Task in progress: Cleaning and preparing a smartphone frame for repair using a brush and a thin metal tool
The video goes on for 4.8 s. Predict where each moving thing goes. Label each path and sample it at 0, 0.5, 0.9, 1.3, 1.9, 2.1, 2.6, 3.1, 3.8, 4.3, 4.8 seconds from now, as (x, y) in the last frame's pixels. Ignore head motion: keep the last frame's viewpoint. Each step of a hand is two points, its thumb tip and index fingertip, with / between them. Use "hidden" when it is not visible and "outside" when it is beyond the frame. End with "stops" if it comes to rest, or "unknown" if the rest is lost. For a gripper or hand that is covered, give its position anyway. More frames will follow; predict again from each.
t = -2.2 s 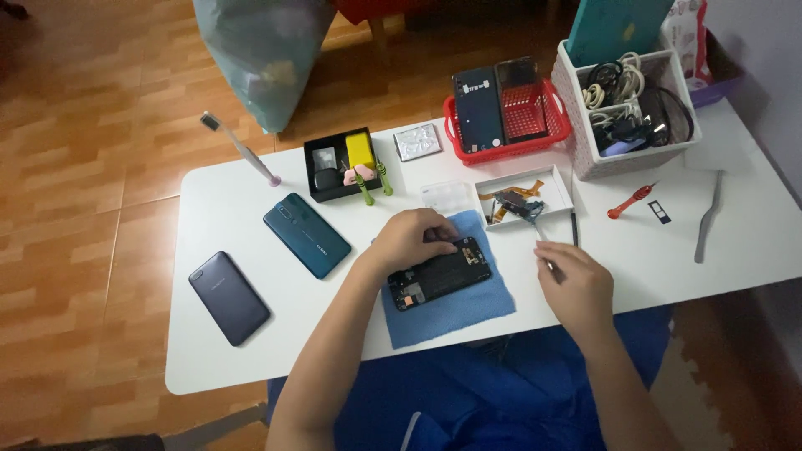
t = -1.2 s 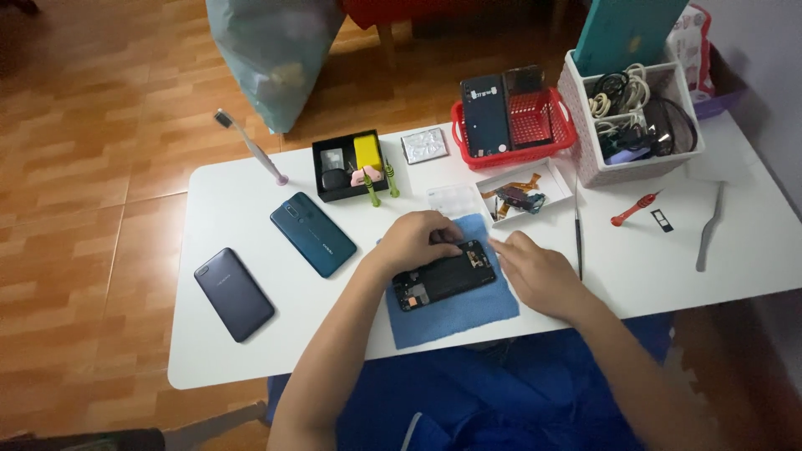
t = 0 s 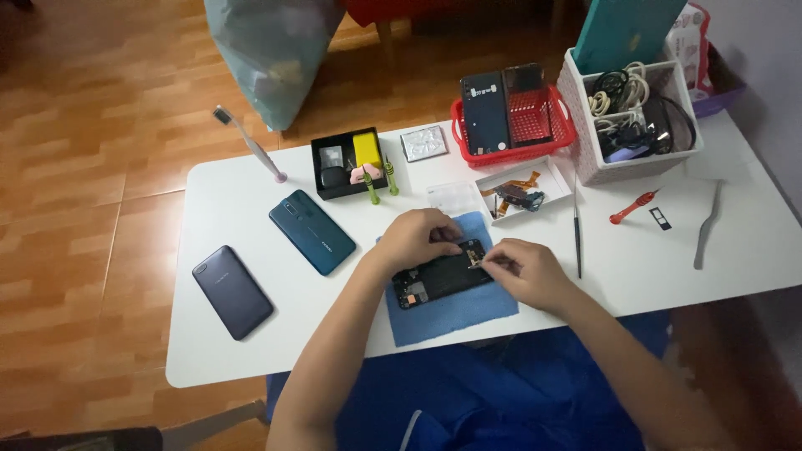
thin silver metal pry tool: (486, 261) (480, 265) (477, 263) (447, 263) (441, 264) (442, 264) (441, 265) (443, 269) stops
right hand: (486, 265)/(482, 263) (480, 266)/(471, 266) (480, 263)/(470, 263) (446, 263)/(440, 272) (452, 259)/(437, 270) (450, 259)/(440, 273) (444, 263)/(441, 273) (449, 266)/(442, 277) stops

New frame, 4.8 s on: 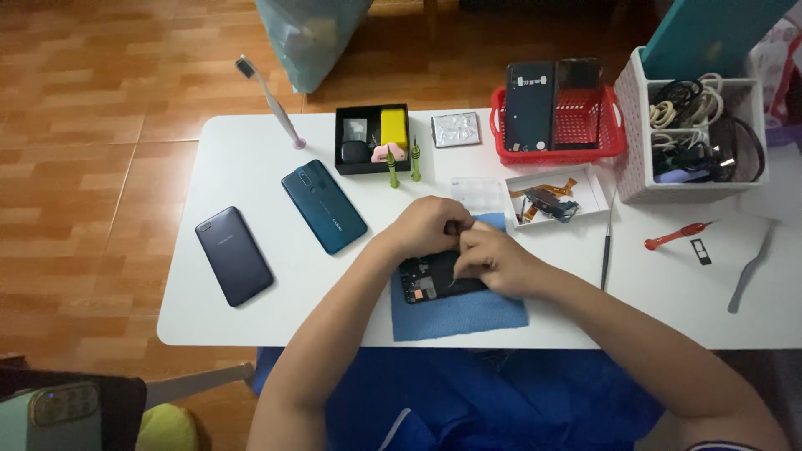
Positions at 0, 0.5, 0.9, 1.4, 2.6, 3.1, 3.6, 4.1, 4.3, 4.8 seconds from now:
thin silver metal pry tool: (457, 271) (457, 272) (480, 246) (479, 261) (479, 264) (480, 268) (482, 271) (484, 274) (478, 272) (470, 255)
right hand: (462, 267)/(451, 278) (458, 269)/(454, 279) (484, 242)/(482, 243) (482, 256)/(479, 262) (487, 254)/(479, 267) (484, 258)/(475, 271) (483, 261)/(479, 274) (487, 265)/(482, 278) (482, 261)/(477, 273) (473, 253)/(466, 259)

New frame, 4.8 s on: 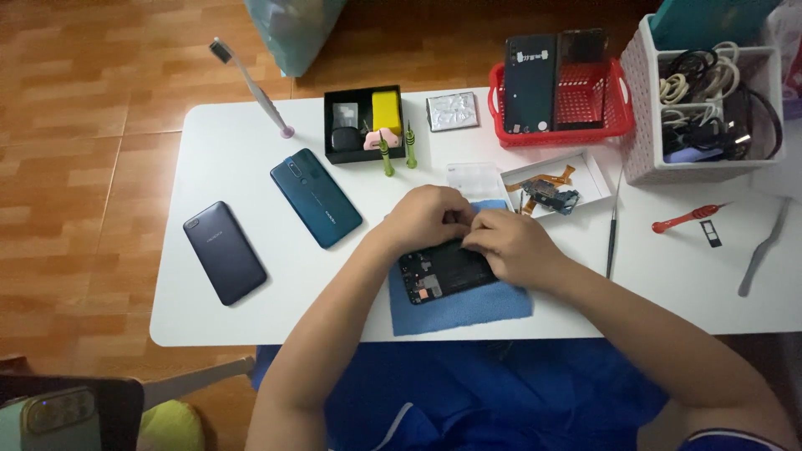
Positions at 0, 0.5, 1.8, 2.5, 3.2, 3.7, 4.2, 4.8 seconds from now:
thin silver metal pry tool: (470, 243) (479, 233) (608, 247) stops
small black SIM tray: (710, 234) (710, 234) (710, 234) (710, 234) (718, 236) (704, 306) (616, 179) (616, 179)
black-handled craft knife: (613, 233) (613, 233) (613, 233) (645, 243) (647, 257) stops
right hand: (473, 241)/(466, 247) (474, 227)/(474, 230) (591, 236)/(619, 223) (600, 267)/(624, 238) (707, 245)/(722, 209) (690, 298)/(683, 278) (617, 281)/(610, 277) (565, 351)/(552, 337)

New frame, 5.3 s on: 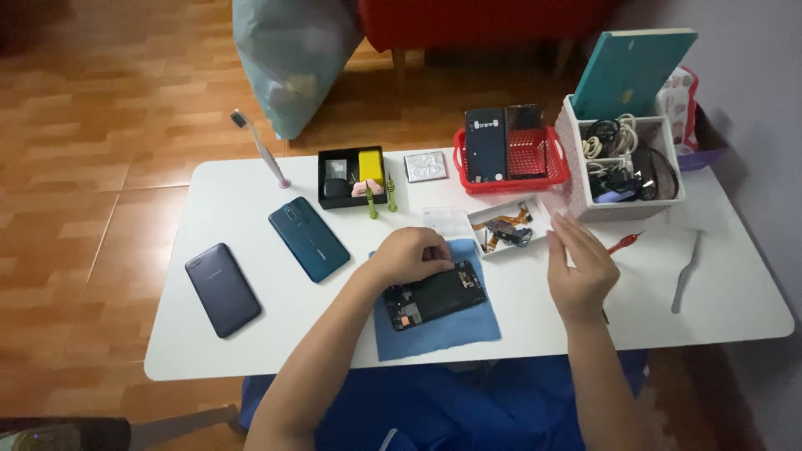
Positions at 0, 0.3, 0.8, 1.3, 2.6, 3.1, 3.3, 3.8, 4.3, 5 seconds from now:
black phone screen assembly: (434, 296) (434, 295) (435, 295) (436, 296) (449, 294) (509, 149) (524, 116) (515, 114) (476, 129) (478, 140)
shallow white parts box: (511, 227) (511, 227) (524, 218) (527, 211) stops
blue microfiber cloth: (437, 319) (437, 319) (437, 319) (437, 319) (439, 320) (435, 301) (434, 301) (451, 295) stops
left hand: (450, 265)/(448, 258) (450, 265)/(448, 258) (450, 257)/(450, 252) (446, 250)/(449, 243) (447, 245)/(444, 241) (457, 256)/(445, 249) (478, 291)/(464, 275) (499, 323)/(498, 262) stops
right hand: (548, 229)/(550, 220) (487, 265)/(482, 259) (484, 254)/(472, 234) (459, 296)/(459, 268) (465, 266)/(458, 274) (533, 153)/(524, 145) (541, 130)/(536, 119) (514, 133)/(526, 119) (471, 157)/(490, 133) (475, 156)/(505, 139)

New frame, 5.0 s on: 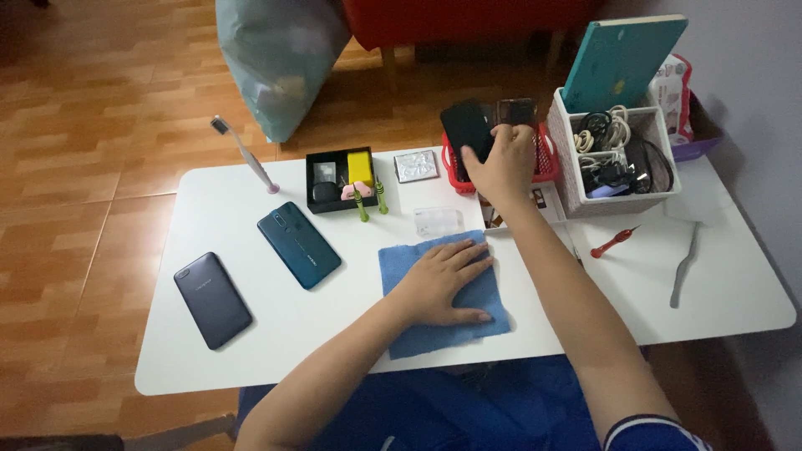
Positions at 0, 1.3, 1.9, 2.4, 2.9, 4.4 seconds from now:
black-handled craft knife: hidden hidden hidden (587, 270) (599, 295) (527, 309)
hollow black phone midframe: (516, 125) (452, 258) (435, 290) stops
left hand: (490, 318)/(492, 261) (414, 211)/(422, 199) (429, 218)/(443, 237) (444, 237)/(444, 237) (439, 241)/(445, 238) (477, 307)/(471, 257)
right hand: (465, 152)/(495, 134) (441, 229)/(430, 229) (506, 240)/(492, 228) (589, 278)/(605, 266) (610, 312)/(610, 317) (514, 294)/(500, 293)

